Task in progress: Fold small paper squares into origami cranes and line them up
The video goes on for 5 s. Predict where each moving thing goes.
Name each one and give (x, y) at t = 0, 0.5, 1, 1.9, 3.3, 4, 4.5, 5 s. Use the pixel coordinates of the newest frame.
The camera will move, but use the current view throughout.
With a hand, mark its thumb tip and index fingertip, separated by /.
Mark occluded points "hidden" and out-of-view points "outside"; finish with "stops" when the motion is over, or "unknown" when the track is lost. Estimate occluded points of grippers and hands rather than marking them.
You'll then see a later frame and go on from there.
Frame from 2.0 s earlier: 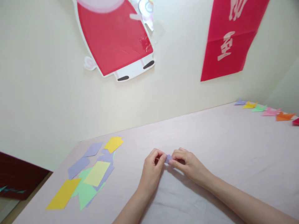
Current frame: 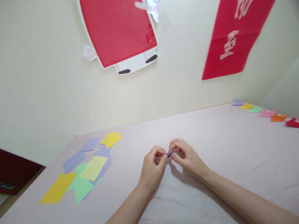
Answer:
folded lavender origami paper: (169, 154) (167, 156) (168, 155) (169, 161) (167, 159) (167, 160) (168, 160) (165, 146)
left hand: (165, 155)/(166, 157) (163, 158)/(165, 148) (166, 160)/(169, 158) (168, 157)/(167, 160) (166, 156)/(166, 158) (167, 152)/(167, 154) (166, 151)/(167, 154) (164, 145)/(160, 139)
right hand: (173, 154)/(172, 155) (170, 152)/(169, 149) (174, 153)/(169, 154) (176, 154)/(171, 155) (169, 155)/(170, 156) (168, 156)/(169, 155) (167, 155)/(169, 156) (166, 144)/(170, 146)

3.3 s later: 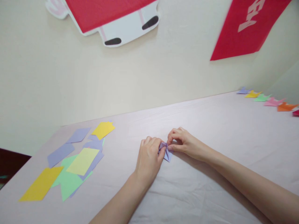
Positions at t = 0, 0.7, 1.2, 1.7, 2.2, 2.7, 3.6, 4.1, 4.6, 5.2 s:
folded lavender origami paper: (165, 151) (165, 152) (167, 152) (164, 137) (164, 140) (165, 142) (160, 140) (161, 141) stops
left hand: (164, 147)/(164, 150) (166, 144)/(166, 146) (164, 142)/(166, 146) (163, 136)/(158, 129) (170, 143)/(173, 139) (173, 143)/(175, 142) (163, 134)/(166, 141) (165, 135)/(167, 140) stops
right hand: (167, 147)/(169, 148) (166, 148)/(168, 146) (165, 146)/(167, 148) (165, 135)/(169, 138) (166, 138)/(163, 137) (169, 138)/(164, 142) (166, 134)/(168, 138) (168, 130)/(169, 137) (168, 129)/(173, 138) (164, 134)/(169, 139)

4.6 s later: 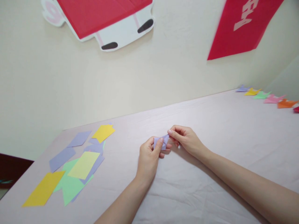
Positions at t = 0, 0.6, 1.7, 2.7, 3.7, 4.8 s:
folded lavender origami paper: (161, 143) (161, 143) (164, 140) (163, 140) (163, 141) (159, 149)
left hand: (164, 137)/(167, 142) (166, 138)/(168, 143) (168, 140)/(170, 141) (171, 141)/(171, 141) (167, 139)/(167, 143) (156, 156)/(161, 154)
right hand: (167, 131)/(172, 139) (163, 136)/(168, 140) (167, 130)/(172, 139) (165, 134)/(170, 139) (167, 131)/(172, 140) (164, 148)/(164, 151)

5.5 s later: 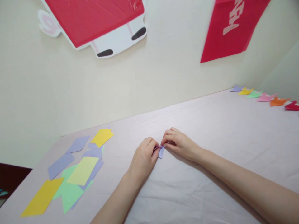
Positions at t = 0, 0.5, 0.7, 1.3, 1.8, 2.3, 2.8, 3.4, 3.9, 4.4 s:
folded lavender origami paper: (160, 151) (158, 150) (157, 150) (156, 149) (156, 150) (156, 150) (156, 151) (155, 139) (157, 140) (158, 139)
left hand: (158, 148)/(159, 151) (157, 146)/(158, 149) (156, 145)/(158, 148) (153, 141)/(158, 143) (158, 144)/(157, 146) (156, 142)/(157, 144) (156, 142)/(157, 145) (162, 140)/(164, 137) (163, 144)/(166, 139) (157, 136)/(163, 141)
right hand: (163, 144)/(162, 148) (160, 145)/(160, 148) (160, 146)/(161, 147) (158, 146)/(159, 146) (158, 146)/(159, 145) (158, 146)/(159, 146) (157, 146)/(159, 147) (155, 139)/(155, 137) (160, 138)/(154, 140) (156, 137)/(155, 138)

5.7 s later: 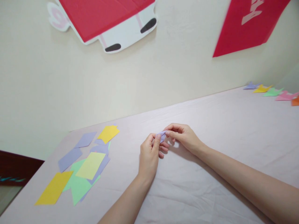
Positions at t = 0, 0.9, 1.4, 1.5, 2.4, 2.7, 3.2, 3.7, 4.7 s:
left hand: (161, 133)/(164, 141) (163, 134)/(166, 142) (164, 135)/(167, 140) (164, 135)/(167, 141) (166, 141)/(171, 140) (164, 137)/(162, 133) (158, 134)/(161, 132) (160, 137)/(160, 132) (159, 136)/(160, 136)

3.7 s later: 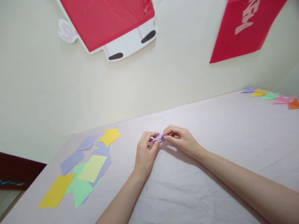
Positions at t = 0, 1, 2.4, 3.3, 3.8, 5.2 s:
left hand: (161, 140)/(160, 135) (159, 139)/(160, 139) (155, 139)/(156, 141) (159, 139)/(159, 138) (162, 139)/(161, 140) (158, 138)/(161, 138)
right hand: (164, 137)/(163, 139) (163, 136)/(163, 137) (169, 127)/(170, 131) (163, 136)/(162, 137) (162, 136)/(161, 135) (165, 134)/(165, 133)

